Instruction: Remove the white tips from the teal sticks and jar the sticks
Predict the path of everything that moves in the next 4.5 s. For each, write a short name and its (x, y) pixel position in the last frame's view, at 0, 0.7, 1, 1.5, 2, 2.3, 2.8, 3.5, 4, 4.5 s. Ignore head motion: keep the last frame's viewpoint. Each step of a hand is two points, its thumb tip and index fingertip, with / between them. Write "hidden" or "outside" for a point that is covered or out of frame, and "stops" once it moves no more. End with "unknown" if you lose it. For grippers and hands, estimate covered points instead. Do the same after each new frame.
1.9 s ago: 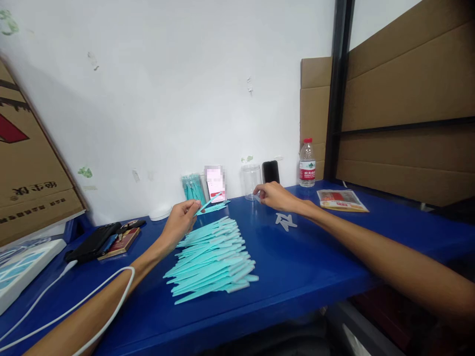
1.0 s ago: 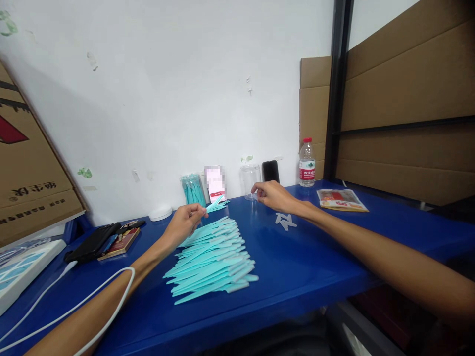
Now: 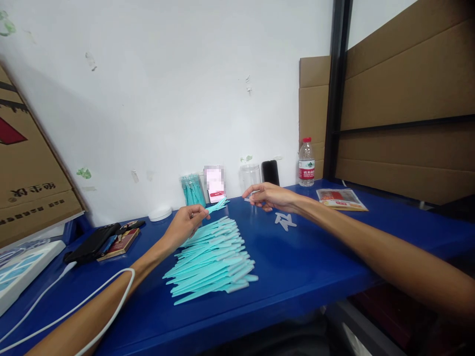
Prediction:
teal plastic stick: (215, 205) (216, 206) (222, 213) (225, 216) (226, 221) (227, 222) (227, 221) stops
translucent white tip: (247, 200) (247, 198) (242, 207) (241, 210) (238, 217) (239, 218) (237, 217) stops
left hand: (209, 210)/(209, 220) (211, 211)/(209, 221) (215, 216)/(214, 226) (217, 218)/(215, 229) (221, 223)/(219, 235) (223, 224)/(221, 236) (222, 223)/(221, 234) (218, 222)/(217, 233) stops
right hand: (250, 201)/(244, 198) (249, 199)/(245, 195) (245, 208)/(240, 204) (243, 210)/(240, 205) (240, 218)/(237, 213) (235, 216)/(238, 219) (233, 214)/(248, 227) (241, 212)/(248, 220) (242, 216)/(244, 218) (243, 217)/(244, 220)

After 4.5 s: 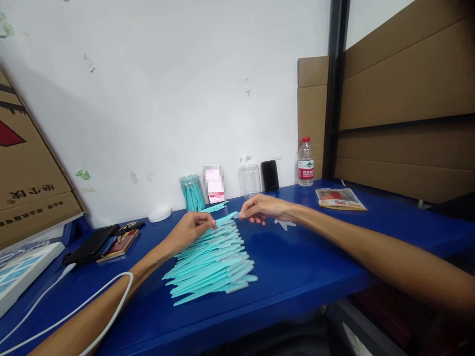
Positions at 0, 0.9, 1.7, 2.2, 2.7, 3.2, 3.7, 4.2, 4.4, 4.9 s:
teal plastic stick: (225, 219) (226, 221) (225, 224) (223, 216) (215, 216) (212, 220) (215, 222) (217, 222) (217, 222) hidden
translucent white tip: (237, 215) (237, 217) (233, 221) (232, 211) (224, 211) (222, 218) (224, 219) (225, 220) (225, 220) hidden
left hand: (217, 222)/(215, 232) (219, 223)/(217, 235) (220, 225)/(218, 237) (216, 219)/(215, 229) (209, 219)/(208, 227) (205, 222)/(207, 223) (207, 224)/(212, 224) stops
right hand: (242, 218)/(243, 220) (240, 216)/(242, 218) (238, 222)/(240, 225) (234, 213)/(237, 223) (238, 205)/(242, 218) (239, 205)/(243, 217) (239, 206)/(243, 217) (240, 204)/(243, 216) (240, 205)/(243, 216) (233, 213)/(228, 219)

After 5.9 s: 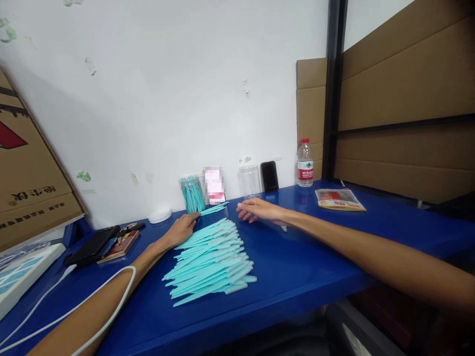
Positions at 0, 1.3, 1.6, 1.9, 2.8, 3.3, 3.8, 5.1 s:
teal plastic stick: hidden hidden hidden hidden (225, 213) (225, 213) (212, 207) (224, 210)
translucent white tip: hidden hidden hidden hidden hidden (247, 227) (246, 225) (243, 207)
small bunch of teal sticks: (213, 210) (212, 212) (216, 211) (219, 211) (228, 213) stops
left hand: (196, 220)/(202, 214) (199, 223)/(204, 221) (201, 219)/(204, 219) (205, 219)/(208, 219) (216, 218)/(218, 218) (215, 215)/(217, 216) (206, 211)/(208, 211) (211, 213)/(214, 214)
right hand: (238, 204)/(236, 213) (238, 205)/(237, 214) (245, 202)/(244, 204) (255, 193)/(255, 197) (265, 229)/(264, 222) (247, 227)/(243, 220) (249, 227)/(248, 226) (245, 207)/(246, 209)

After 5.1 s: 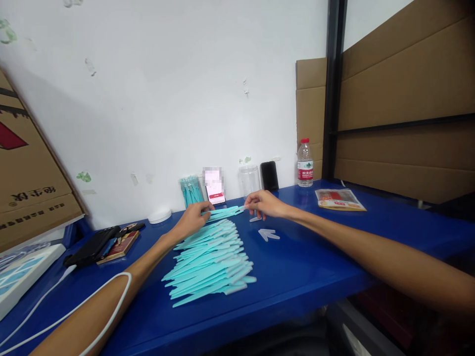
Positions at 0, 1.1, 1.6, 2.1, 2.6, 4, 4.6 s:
teal plastic stick: (224, 211) (227, 213) (227, 213) (226, 213) (226, 214) (211, 224) (213, 224)
translucent white tip: (243, 208) (243, 208) (242, 209) (239, 210) (239, 211) (223, 220) (225, 221)
left hand: (211, 213)/(214, 214) (215, 215)/(218, 217) (216, 215)/(220, 217) (217, 215)/(222, 217) (218, 215)/(224, 217) (205, 225)/(204, 227) (208, 219)/(212, 218)

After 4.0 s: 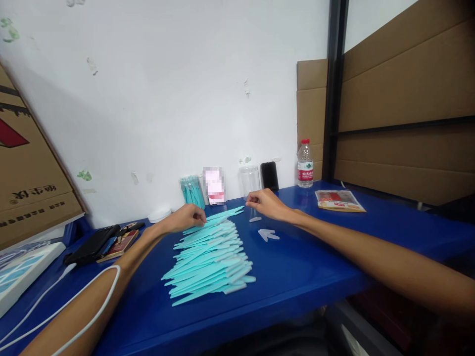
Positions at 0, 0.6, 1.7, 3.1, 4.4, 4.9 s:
small bunch of teal sticks: (226, 214) (226, 214) (225, 213) (218, 208) (217, 205) (216, 201)
left hand: (205, 224)/(204, 227) (208, 219)/(212, 218) (209, 219)/(211, 218) (205, 208)/(203, 212) (203, 207)/(203, 211) (201, 205)/(201, 208)
right hand: (247, 204)/(249, 207) (248, 205)/(251, 208) (255, 220)/(255, 220) stops

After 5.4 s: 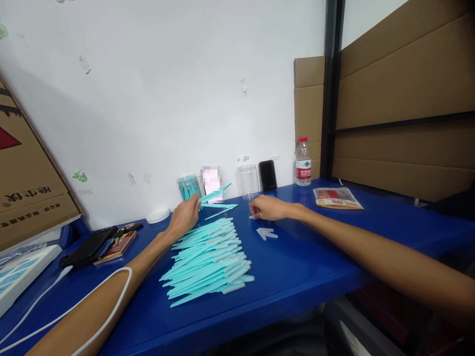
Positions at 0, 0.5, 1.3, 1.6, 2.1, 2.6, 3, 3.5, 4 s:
translucent white tip: (253, 217) (247, 199) (240, 202) (239, 204) (239, 204) (238, 203) (237, 205) stops
right hand: (255, 218)/(257, 217) (249, 201)/(246, 200) (245, 205)/(237, 203) (246, 206)/(237, 205) (245, 206)/(233, 198) (244, 206)/(233, 200) (244, 206)/(236, 203) (245, 206)/(242, 206) (244, 206)/(242, 206)

